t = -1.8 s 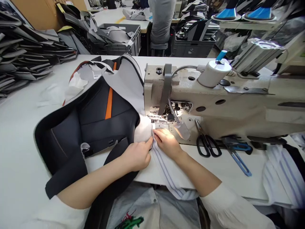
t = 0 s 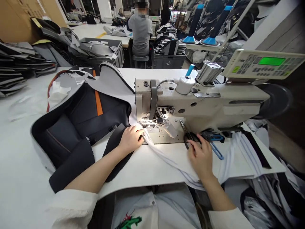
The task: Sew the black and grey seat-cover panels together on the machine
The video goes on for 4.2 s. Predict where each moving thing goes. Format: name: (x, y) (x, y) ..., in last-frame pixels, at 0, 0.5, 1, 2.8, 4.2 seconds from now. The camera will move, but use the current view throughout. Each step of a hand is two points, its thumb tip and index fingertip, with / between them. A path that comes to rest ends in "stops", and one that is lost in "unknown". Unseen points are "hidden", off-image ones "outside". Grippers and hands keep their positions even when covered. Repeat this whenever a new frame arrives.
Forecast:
black and grey seat cover with orange stripe: (86, 121) (90, 121) (70, 142) (69, 155) outside
black-handled scissors: (189, 136) (184, 138) (178, 150) (191, 136) (191, 136)
white striped fabric strip: (176, 167) (176, 167) (167, 180) hidden hidden
left hand: (140, 136)/(143, 131) (142, 134)/(142, 131) (128, 166)/(135, 152) (20, 154)/(20, 151) (77, 114)/(72, 107)
right hand: (189, 146)/(186, 140) (188, 144)/(185, 142) (182, 156)/(174, 144) (143, 158)/(129, 164) (123, 166)/(123, 168)

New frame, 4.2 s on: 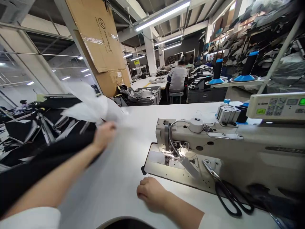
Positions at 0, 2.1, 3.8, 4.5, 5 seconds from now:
black and grey seat cover with orange stripe: (62, 143) (108, 132) stops
right hand: (140, 195)/(139, 198) outside outside outside (95, 204)/(88, 209)

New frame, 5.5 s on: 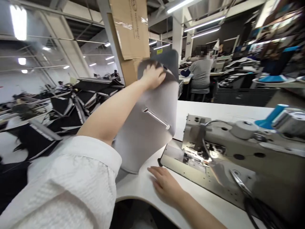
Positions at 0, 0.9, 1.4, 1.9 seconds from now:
black panel with grey backing: (150, 121) (155, 150) (145, 157) (158, 115)
left hand: (164, 72)/(156, 72) (165, 145)/(167, 140) (161, 149)/(159, 146) (145, 124)/(149, 125)
right hand: (158, 181)/(149, 170) (160, 185)/(156, 187) (161, 189)/(154, 189) (166, 171)/(157, 161)

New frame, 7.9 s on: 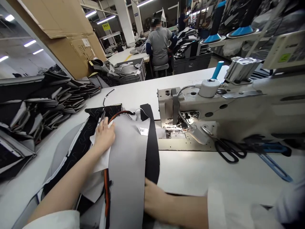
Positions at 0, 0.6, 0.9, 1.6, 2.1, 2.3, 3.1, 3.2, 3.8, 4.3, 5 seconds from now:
black and grey seat cover with orange stripe: (98, 165) (102, 153) (100, 156) (108, 164) (117, 162) (118, 161) (120, 162) (120, 162) (121, 162) (121, 164) (120, 168)
black panel with grey backing: hidden (152, 164) (154, 164) (156, 188) (167, 178) (167, 177) (169, 174) (169, 174) (169, 173) (171, 179) (167, 186)
left hand: (115, 132)/(117, 124) (143, 131)/(145, 122) (143, 132)/(146, 121) (157, 136)/(158, 127) (166, 145)/(168, 136) (164, 143)/(165, 136) (165, 145)/(167, 138) (166, 145)/(168, 138) (165, 144)/(167, 138) (165, 141)/(168, 137) (163, 167)/(166, 147)

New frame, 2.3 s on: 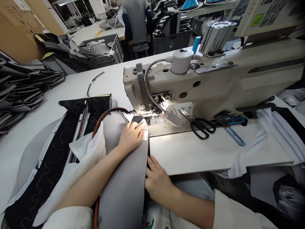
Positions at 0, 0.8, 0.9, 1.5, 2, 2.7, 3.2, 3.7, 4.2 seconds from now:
black and grey seat cover with orange stripe: (91, 159) (93, 159) (92, 159) (94, 159) (95, 161) (93, 166) (95, 159) (95, 159) (96, 155)
black panel with grey backing: (148, 162) (149, 158) (150, 158) (150, 157) (152, 162) (149, 169) (151, 163) (144, 169) (147, 167)
left hand: (143, 130)/(145, 122) (144, 131)/(147, 124) (145, 131)/(147, 124) (144, 131)/(147, 123) (145, 128)/(148, 122) (143, 154)/(146, 133) (152, 140)/(149, 125) (143, 151)/(146, 128) (144, 146)/(146, 126)
right hand: (143, 178)/(137, 172) (142, 180)/(139, 174) (142, 182)/(139, 174) (144, 182)/(140, 174) (144, 195)/(138, 192) (143, 212)/(140, 203) (147, 195)/(143, 189) (129, 227)/(128, 221) (138, 208)/(131, 207)

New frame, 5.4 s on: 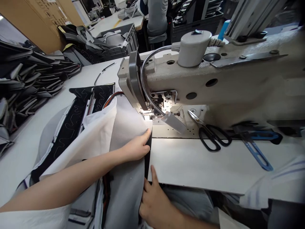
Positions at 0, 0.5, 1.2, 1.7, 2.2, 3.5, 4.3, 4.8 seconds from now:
black and grey seat cover with orange stripe: (95, 146) (96, 142) (81, 163) (75, 154) (71, 160) hidden (84, 144) (79, 145)
black panel with grey backing: (147, 167) (150, 168) (148, 165) (132, 179) (134, 187) (138, 180) (140, 168) (139, 173)
left hand: (146, 147)/(149, 128) (151, 133)/(159, 124) (71, 173)/(76, 162) (86, 137)/(94, 130) (137, 153)/(143, 149) unknown
right hand: (135, 199)/(133, 199) (144, 178)/(144, 176) (124, 192)/(131, 184) (121, 217)/(110, 200) (110, 227)/(107, 212) (126, 200)/(125, 198) (129, 181)/(127, 178) (122, 197)/(125, 200)

